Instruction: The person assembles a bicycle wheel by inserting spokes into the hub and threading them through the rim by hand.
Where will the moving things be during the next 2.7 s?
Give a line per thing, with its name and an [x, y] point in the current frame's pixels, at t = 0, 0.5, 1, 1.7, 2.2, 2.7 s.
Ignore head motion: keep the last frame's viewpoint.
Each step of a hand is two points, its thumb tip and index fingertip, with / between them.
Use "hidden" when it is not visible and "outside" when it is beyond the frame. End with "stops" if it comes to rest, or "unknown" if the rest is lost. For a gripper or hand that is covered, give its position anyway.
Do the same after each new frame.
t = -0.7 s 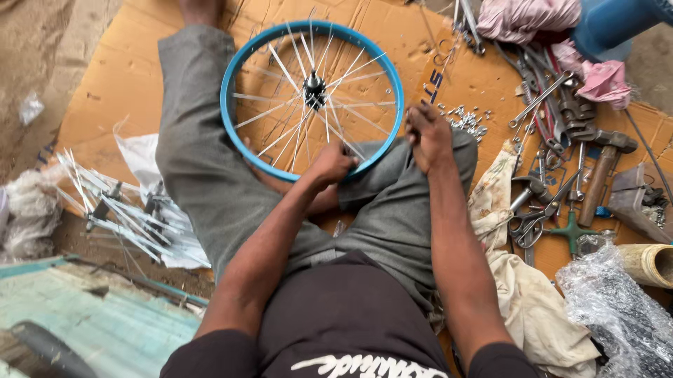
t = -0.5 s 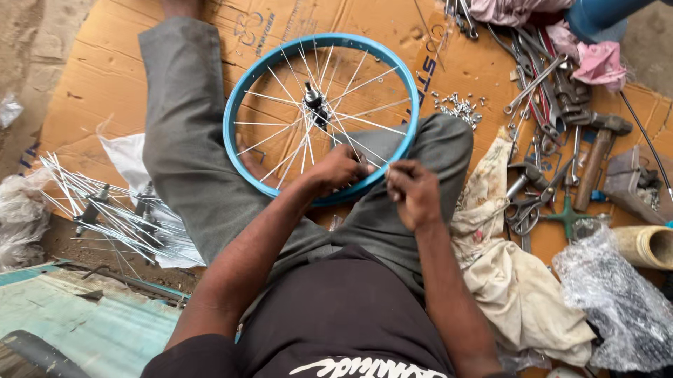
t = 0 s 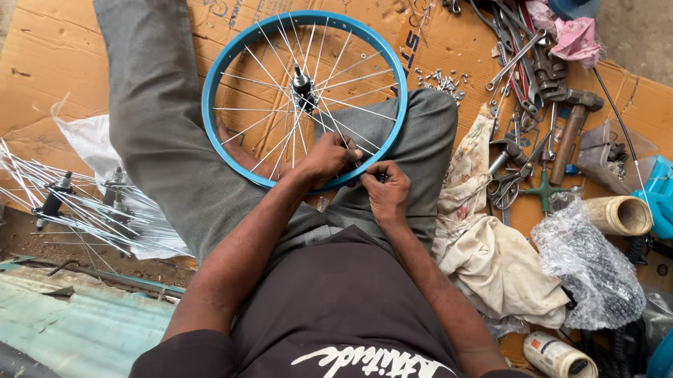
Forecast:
left hand: [362, 150]/[356, 155] [359, 150]/[352, 154] [361, 159]/[358, 159] [361, 155]/[357, 158] [366, 157]/[362, 160] [358, 160]/[346, 166]
right hand: [364, 173]/[368, 171] [357, 170]/[362, 168] [367, 172]/[374, 148] [366, 177]/[374, 150] [384, 169]/[385, 149] [462, 147]/[456, 139]

